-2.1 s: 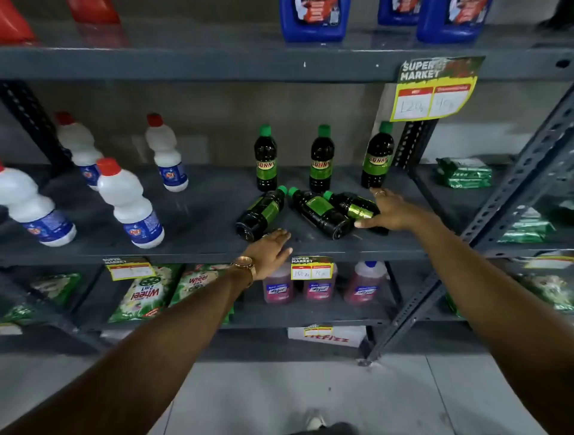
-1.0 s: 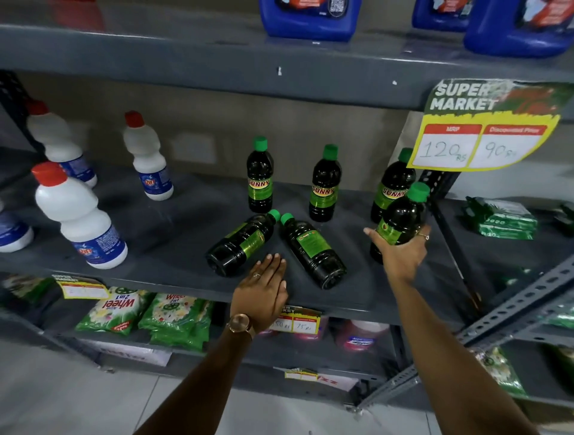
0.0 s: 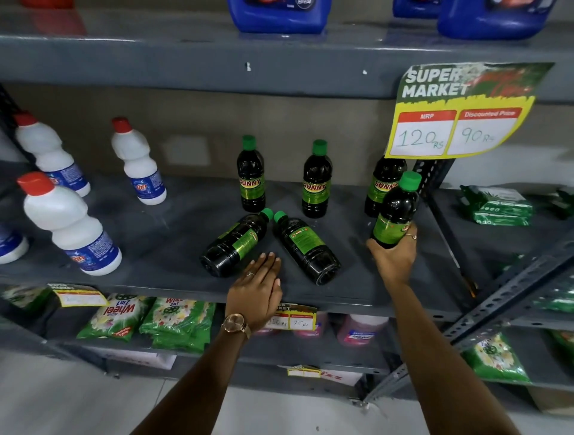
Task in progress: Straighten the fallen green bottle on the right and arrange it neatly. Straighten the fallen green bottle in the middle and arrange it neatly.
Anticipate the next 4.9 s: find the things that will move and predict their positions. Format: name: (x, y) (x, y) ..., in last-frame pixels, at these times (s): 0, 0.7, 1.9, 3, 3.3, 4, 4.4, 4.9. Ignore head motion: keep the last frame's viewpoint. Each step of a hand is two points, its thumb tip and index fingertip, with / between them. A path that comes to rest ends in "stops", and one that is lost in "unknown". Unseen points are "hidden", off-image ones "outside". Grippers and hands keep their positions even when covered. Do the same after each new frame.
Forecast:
dark bottle with green cap and label: (396, 213) (401, 231) (408, 262) stops
dark bottle with green cap and label: (306, 247) (306, 247) (306, 247) (318, 224) (318, 219) (317, 218) (320, 259) (319, 256)
left hand: (276, 281)/(276, 263) (276, 280)/(277, 263) (209, 261)/(210, 238) (199, 249)/(196, 228) stops
right hand: (367, 239)/(399, 222) (372, 258)/(401, 242) (294, 294)/(318, 271) (296, 246)/(320, 231) (286, 241)/(323, 228) (292, 249)/(318, 232) (289, 289)/(318, 273) (287, 288)/(323, 269)

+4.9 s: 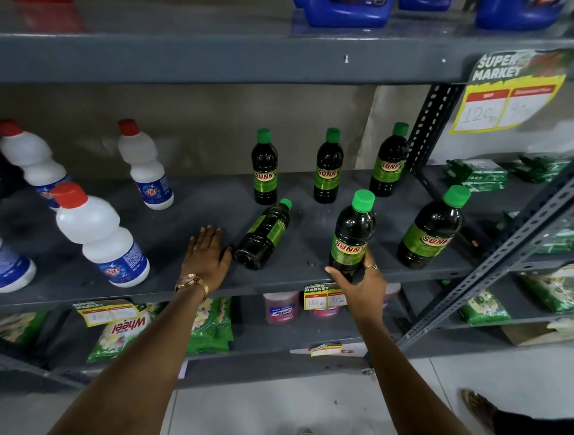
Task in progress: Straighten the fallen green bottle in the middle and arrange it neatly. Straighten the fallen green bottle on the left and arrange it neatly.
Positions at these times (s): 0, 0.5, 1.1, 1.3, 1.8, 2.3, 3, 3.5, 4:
dark bottle with green cap and label: (264, 235) (264, 235) (264, 236) (275, 215) (273, 202) (270, 203) (271, 201) (275, 242) (270, 241)
right hand: (327, 268)/(354, 246) (325, 286)/(354, 266) (246, 226)/(269, 241) (254, 220)/(276, 220) (259, 228)/(284, 202) (256, 233)/(270, 211) (253, 231)/(274, 214) (259, 281)/(276, 256) (259, 284)/(276, 254)

